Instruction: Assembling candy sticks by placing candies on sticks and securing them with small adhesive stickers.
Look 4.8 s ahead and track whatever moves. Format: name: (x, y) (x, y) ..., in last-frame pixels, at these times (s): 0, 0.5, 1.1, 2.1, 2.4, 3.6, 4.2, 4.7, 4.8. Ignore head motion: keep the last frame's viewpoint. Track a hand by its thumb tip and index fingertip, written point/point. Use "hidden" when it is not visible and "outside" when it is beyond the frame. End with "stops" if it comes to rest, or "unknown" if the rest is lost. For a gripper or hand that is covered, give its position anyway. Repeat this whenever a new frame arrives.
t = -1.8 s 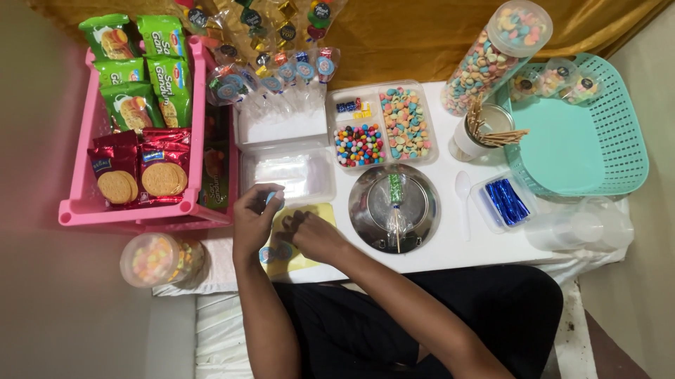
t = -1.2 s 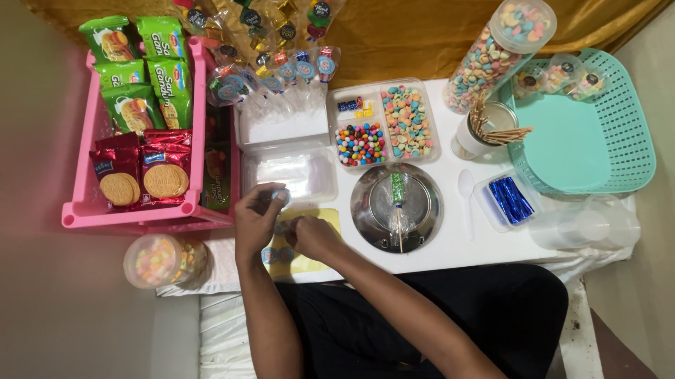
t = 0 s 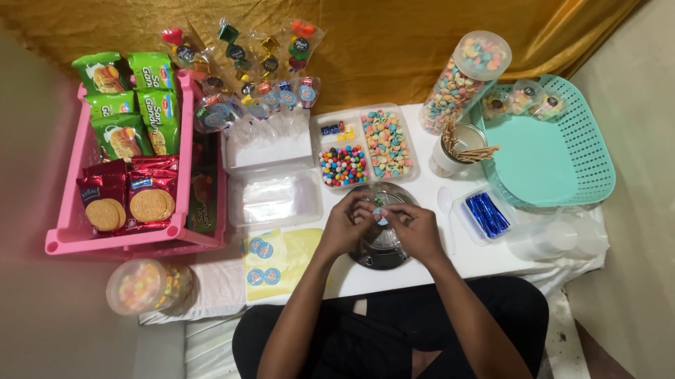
round blue sticker: (379, 215) (374, 198) (374, 198) (374, 200) (377, 205) (379, 197) (352, 186) (385, 174) (400, 159)
wrapped green candy stick: (380, 204) (382, 218) (381, 218) (381, 218) (376, 219) (378, 214) (355, 206) (378, 192) (388, 176)
left hand: (378, 219)/(373, 195) (374, 213)/(361, 187) (375, 208)/(367, 198) (377, 207)/(361, 191) (373, 205)/(373, 205) (380, 236)/(376, 227) (362, 213)/(361, 211) (355, 206)/(362, 204) (356, 209)/(364, 205)
right hand: (385, 213)/(384, 209) (379, 199)/(381, 195) (375, 204)/(382, 191) (380, 199)/(385, 193) (383, 199)/(384, 198) (388, 196)/(388, 194) (366, 226)/(370, 212) (373, 211)/(378, 206) (380, 198)/(383, 195)

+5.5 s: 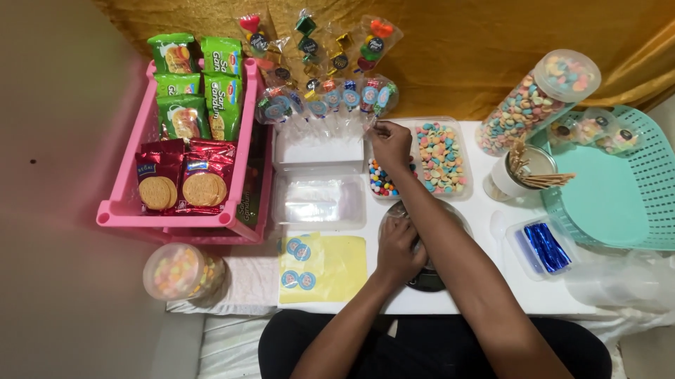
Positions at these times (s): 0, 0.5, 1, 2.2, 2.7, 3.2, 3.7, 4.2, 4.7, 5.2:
left hand: (426, 238)/(426, 237) (428, 237)/(424, 239) (428, 235)/(423, 243) (431, 237)/(426, 240) (431, 237)/(425, 237) (427, 242)/(429, 241) (428, 242)/(426, 217) stops
right hand: (367, 128)/(372, 124) (367, 130)/(368, 128) (365, 133)/(369, 131) (366, 120)/(370, 124) (370, 119)/(372, 122) (442, 214)/(442, 214) (446, 241)/(446, 221) (445, 244)/(445, 225) stops

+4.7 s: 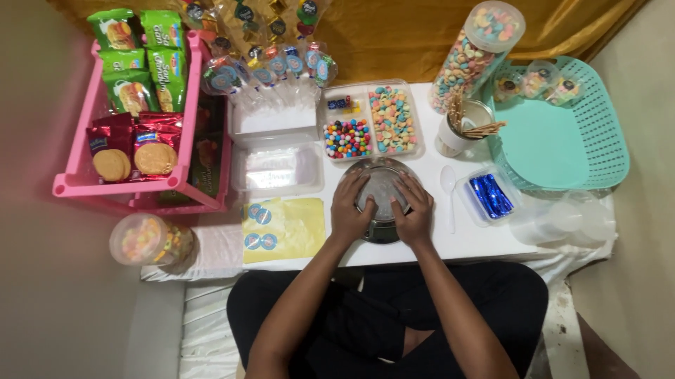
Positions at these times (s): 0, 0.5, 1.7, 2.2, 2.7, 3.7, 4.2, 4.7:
wooden skewer: hidden hidden (487, 112) (360, 187) (356, 192) stops
left hand: (371, 196)/(369, 175) (370, 197)/(368, 175) (369, 197)/(366, 175) (341, 178)/(359, 180) (358, 179)/(357, 183) (361, 182)/(359, 187) stops
right hand: (391, 197)/(391, 181) (389, 198)/(391, 182) (484, 111)/(487, 104) (369, 216)/(371, 219) (364, 138)/(371, 140) (350, 105)/(353, 105) (343, 108)/(340, 106) (343, 110)/(342, 109)

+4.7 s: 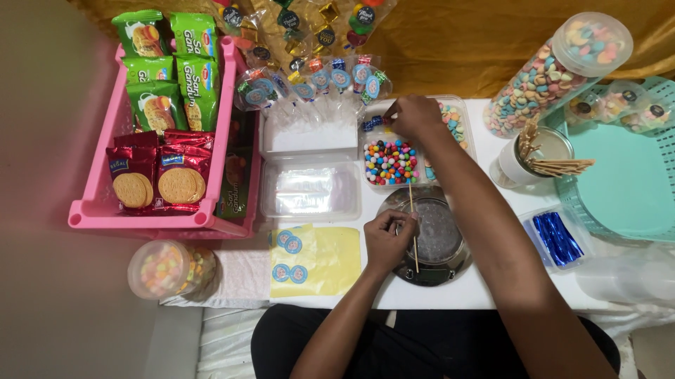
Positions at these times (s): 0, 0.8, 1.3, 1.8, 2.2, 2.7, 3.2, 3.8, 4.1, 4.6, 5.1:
wooden skewer: (413, 226) (414, 226) (416, 227) (418, 226) (416, 225) (419, 223) (427, 233) (427, 235) (428, 234) (422, 226) (424, 225)
yellow wrapped candy: hidden hidden hidden hidden hidden (405, 128) (438, 179) (432, 189) (431, 195) (425, 208) (424, 208)
left hand: (419, 215)/(415, 220) (419, 216)/(415, 220) (421, 215)/(417, 219) (421, 216)/(418, 219) (420, 215)/(417, 219) (421, 211)/(416, 214) (431, 227)/(425, 228) (432, 226)/(425, 228) (432, 223)/(424, 226) stops
right hand: (391, 123)/(389, 121) (404, 125)/(409, 119) (402, 124)/(402, 120) (396, 127)/(395, 124) (395, 128)/(391, 124) (411, 128)/(408, 122) (445, 181)/(436, 176) (439, 189)/(433, 182) (435, 193)/(429, 184) (427, 208)/(425, 195) (427, 209)/(426, 192)

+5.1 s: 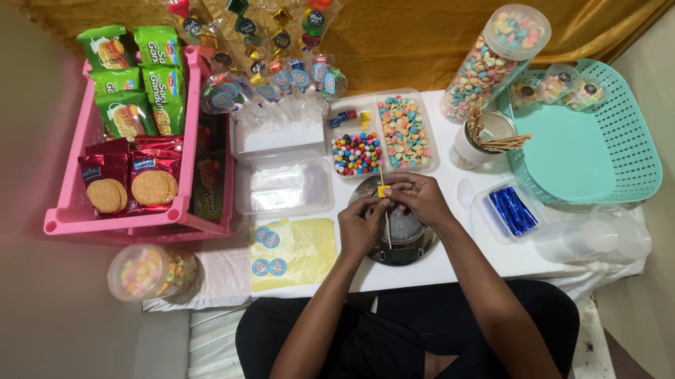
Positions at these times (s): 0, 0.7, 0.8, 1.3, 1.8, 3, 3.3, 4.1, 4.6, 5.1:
yellow wrapped candy: (383, 192) (384, 194) (384, 194) (385, 195) (383, 197) (390, 203) stops
blue foil candy: (342, 117) (342, 117) (342, 117) (342, 117) (342, 117) (345, 117) (346, 111) (392, 170) stops
right hand: (390, 194)/(388, 179) (388, 197)/(387, 178) (388, 198)/(386, 178) (389, 190)/(386, 176) (387, 193)/(385, 176) (341, 125)/(350, 113) (345, 120)/(345, 104) (398, 166)/(396, 168) (394, 166)/(394, 168) (393, 169)/(393, 171)

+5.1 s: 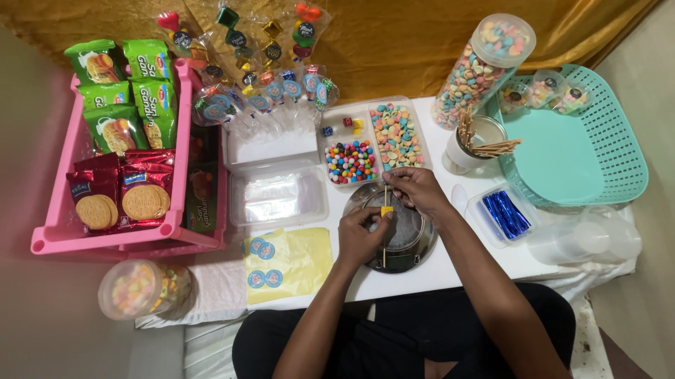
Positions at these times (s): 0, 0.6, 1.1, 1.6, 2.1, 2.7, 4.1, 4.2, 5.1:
blue foil candy: (386, 180) (384, 181) (382, 186) (378, 191) stops
left hand: (389, 217)/(385, 215) (390, 216)/(385, 214) (389, 213)/(384, 209) (384, 209)/(381, 204) (385, 210)/(381, 206) (384, 209)/(381, 208) (381, 205)/(377, 204) stops
right hand: (388, 177)/(388, 178) (388, 178)/(388, 180) (383, 186)/(385, 187) (376, 193)/(381, 194) (386, 194)/(383, 193) (386, 201)/(386, 192) (384, 208)/(383, 192) (386, 210)/(385, 191) (384, 151)/(384, 143)

